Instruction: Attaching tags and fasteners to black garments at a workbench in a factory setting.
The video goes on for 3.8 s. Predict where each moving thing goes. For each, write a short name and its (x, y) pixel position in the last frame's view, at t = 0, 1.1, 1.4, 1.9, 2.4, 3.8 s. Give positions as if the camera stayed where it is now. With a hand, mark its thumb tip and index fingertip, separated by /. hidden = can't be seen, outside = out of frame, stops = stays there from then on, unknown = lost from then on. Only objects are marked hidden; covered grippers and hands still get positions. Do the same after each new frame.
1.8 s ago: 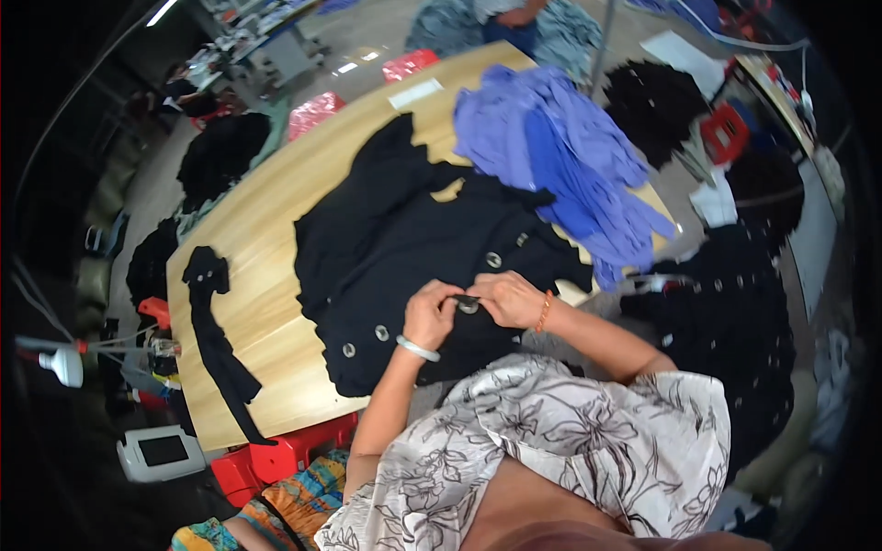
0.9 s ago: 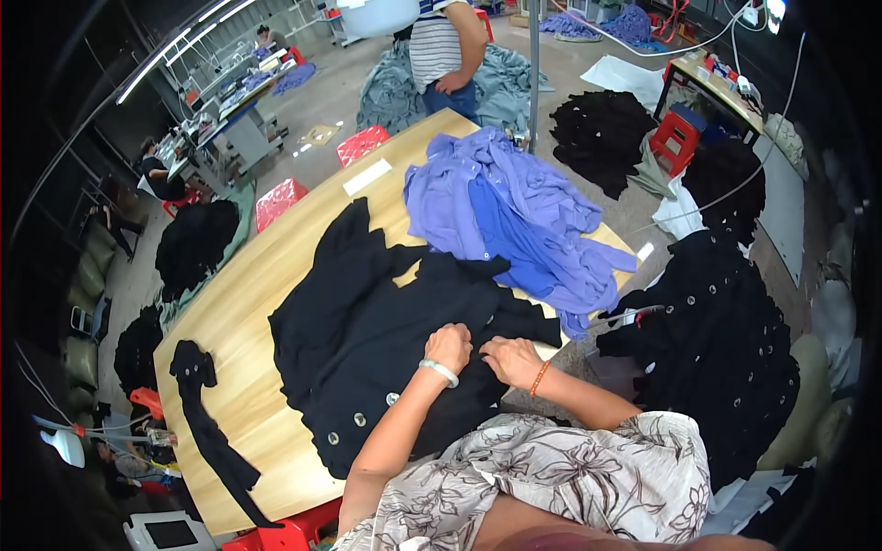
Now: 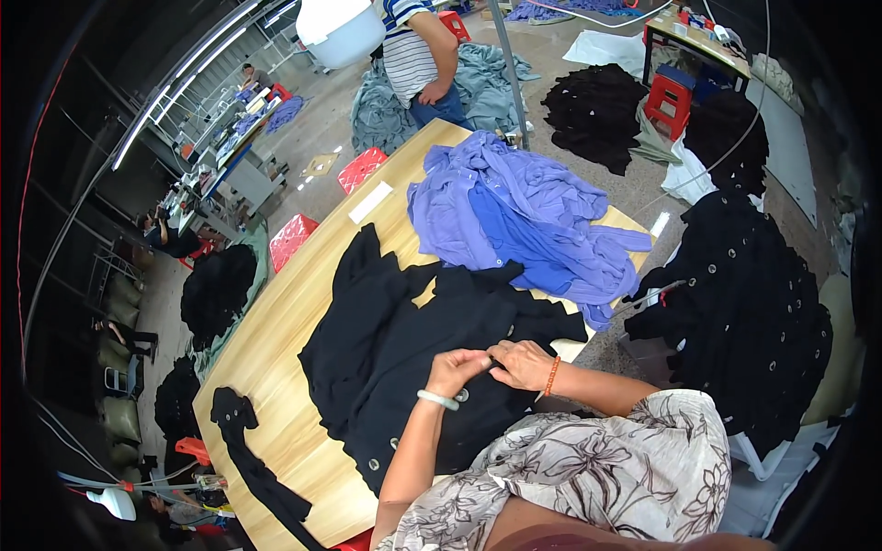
black buttoned cardigan: (448, 372) (460, 372) (463, 378) (453, 374) (428, 399) (442, 418)
left hand: (488, 365)/(487, 357) (489, 362)/(481, 361) (516, 343)/(518, 337) (518, 331)/(514, 331) (532, 328)/(528, 327) (375, 479)/(371, 469)
right hand: (495, 371)/(492, 354) (516, 366)/(522, 358) (544, 354)/(543, 347) (532, 344)/(533, 339) (536, 343)/(526, 327) (516, 401)/(503, 371)

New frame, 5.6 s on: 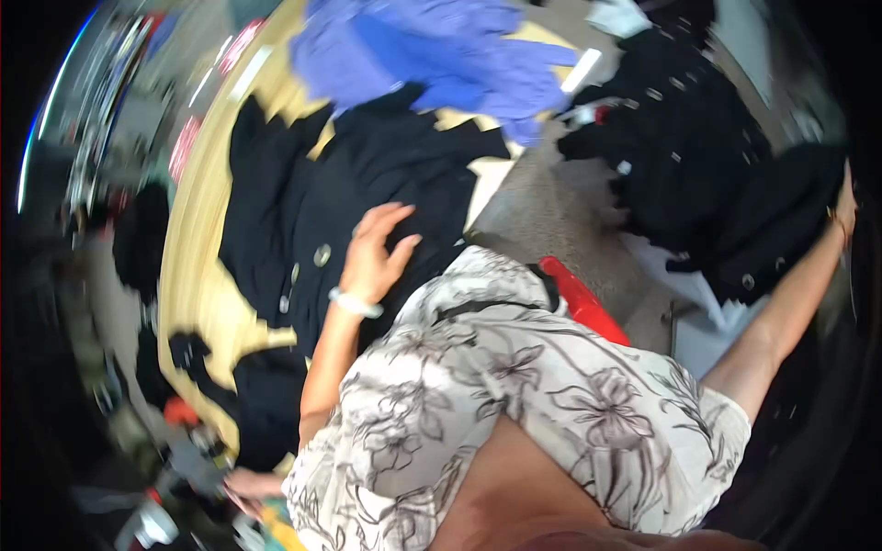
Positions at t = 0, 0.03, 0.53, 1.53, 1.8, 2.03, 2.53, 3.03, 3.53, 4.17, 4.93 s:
black buttoned cardigan: (379, 200) (379, 200) (379, 200) (270, 215) (244, 220) (241, 194) (230, 209) (267, 221) (259, 221) (288, 201) (298, 199)
left hand: (412, 240)/(408, 210) (408, 245)/(404, 216) (316, 339)/(302, 337) (300, 290)/(292, 277) (301, 253)/(277, 241) (297, 257)/(279, 240) (252, 262)/(247, 261) (268, 292)/(259, 296) (277, 309)/(267, 305) (264, 268)/(269, 273) (253, 258)/(265, 264)
right hand: (834, 187)/(848, 199) (831, 169)/(846, 182) (385, 218)/(357, 195) (257, 80)/(243, 78) (175, 102)/(158, 108) (169, 76)/(162, 77) (156, 35)/(172, 30) (313, 128)/(304, 121) (316, 174)/(304, 176) (346, 113)/(333, 118) (337, 112)/(346, 105)

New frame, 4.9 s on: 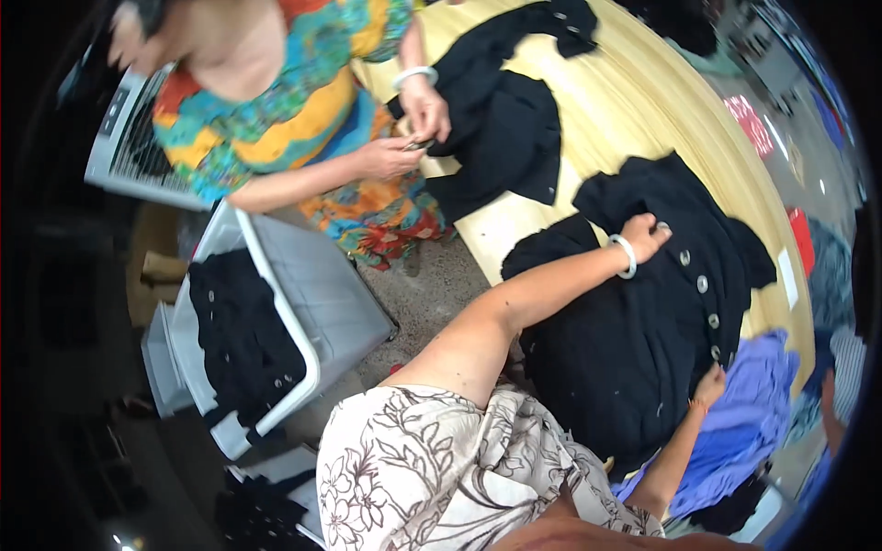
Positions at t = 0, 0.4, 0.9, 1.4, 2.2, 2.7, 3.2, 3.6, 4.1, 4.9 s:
black buttoned cardigan: (682, 289) (703, 326) (627, 347) (620, 365) (566, 324) (583, 260) (545, 258) (609, 331) (630, 368) (635, 370)
left hand: (670, 232)/(653, 234) (641, 245)/(625, 262) (594, 325)/(584, 306) (569, 351)/(568, 338) (440, 367)/(442, 366) outside outside outside (531, 367)/(550, 357) (573, 305)/(571, 298)
right hand: (717, 362)/(716, 365) (815, 419)/(818, 407) (713, 408)/(724, 406) (559, 365)/(568, 333) (581, 316)/(583, 321) (575, 318)/(576, 323) (571, 322)/(571, 326) (565, 332)/(567, 337) (544, 368)/(546, 359) (533, 369)/(538, 357)

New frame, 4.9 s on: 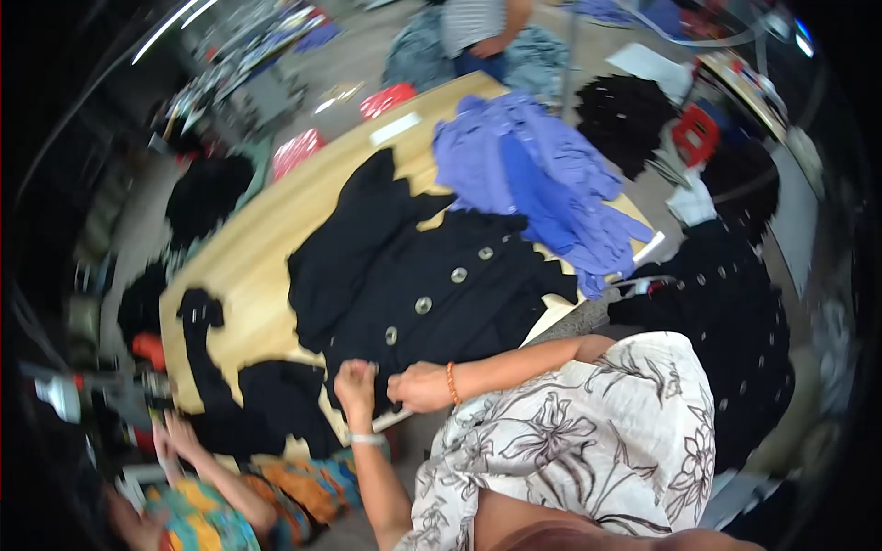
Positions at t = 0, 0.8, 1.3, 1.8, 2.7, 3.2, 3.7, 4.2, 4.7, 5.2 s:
black buttoned cardigan: (434, 303) (445, 303) (436, 307) (437, 303) (424, 314) (410, 327) (409, 334) (410, 337) (432, 313) (445, 298)
left hand: (372, 367)/(366, 369) (370, 370)/(369, 370) (371, 374)/(369, 365) (364, 364)/(369, 357) (402, 343)/(398, 326) (424, 340)/(420, 340) (416, 354)/(416, 342) (411, 356)/(409, 350) (439, 320)/(438, 309) (441, 319)/(441, 315)
right hand: (409, 405)/(401, 400) (388, 385)/(385, 373) (387, 376)/(389, 370) (390, 382)/(393, 373) (425, 368)/(418, 361) (431, 355)/(420, 333) (430, 349)/(419, 337) (435, 352)/(431, 345) (457, 335)/(457, 328) (451, 334)/(447, 313)

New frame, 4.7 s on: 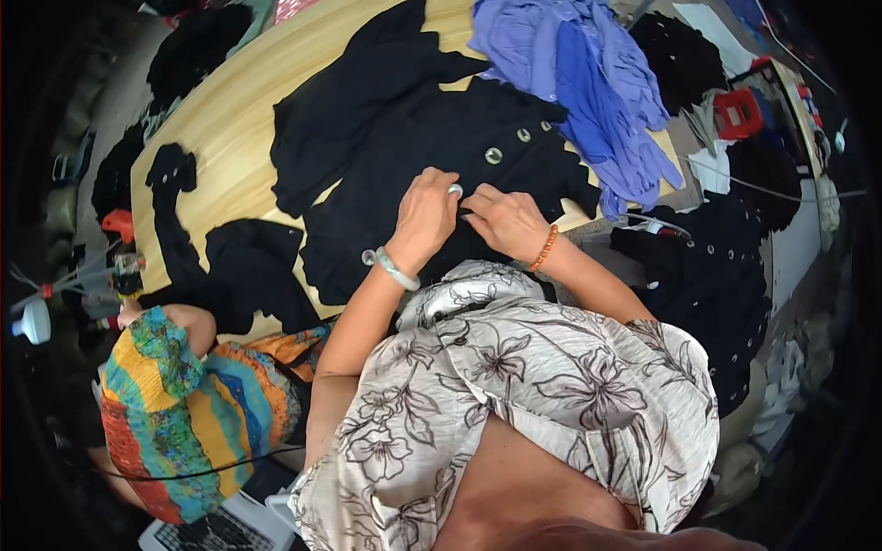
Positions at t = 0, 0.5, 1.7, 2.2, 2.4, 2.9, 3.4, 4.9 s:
black buttoned cardigan: (448, 186) (466, 172) (473, 180) (474, 180) (477, 180) (475, 183) (478, 178) (486, 175)
left hand: (454, 197)/(456, 183) (455, 196)/(455, 191) (439, 201)/(448, 194) (452, 203)/(448, 194) (454, 202)/(448, 195) (453, 199)/(446, 194) (450, 197)/(442, 192) (489, 174)/(488, 173)
right hand: (472, 218)/(472, 209) (465, 215)/(466, 190) (466, 213)/(457, 203) (519, 175)/(527, 178) (503, 159)/(514, 166) (554, 157)/(560, 158) (519, 196)/(518, 189) (501, 195)/(503, 170)

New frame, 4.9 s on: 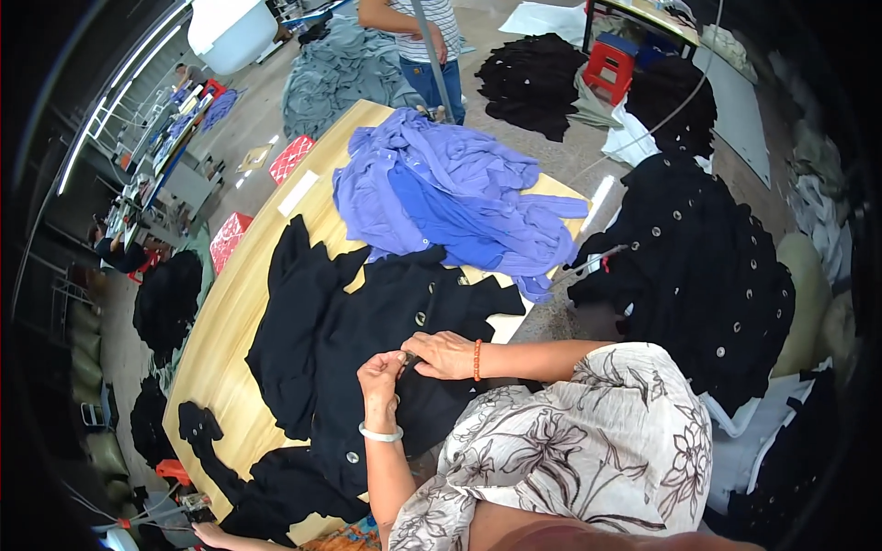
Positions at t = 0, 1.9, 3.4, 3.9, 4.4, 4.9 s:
left hand: (403, 355)/(402, 354) (423, 319)/(426, 318) (462, 300)/(457, 292) (474, 300)/(474, 302) (458, 304)/(459, 307) (463, 312)/(464, 313)
right hand: (419, 367)/(408, 348) (437, 334)/(435, 318) (485, 315)/(484, 305) (487, 314)/(480, 303) (469, 321)/(468, 306) (469, 328)/(471, 313)

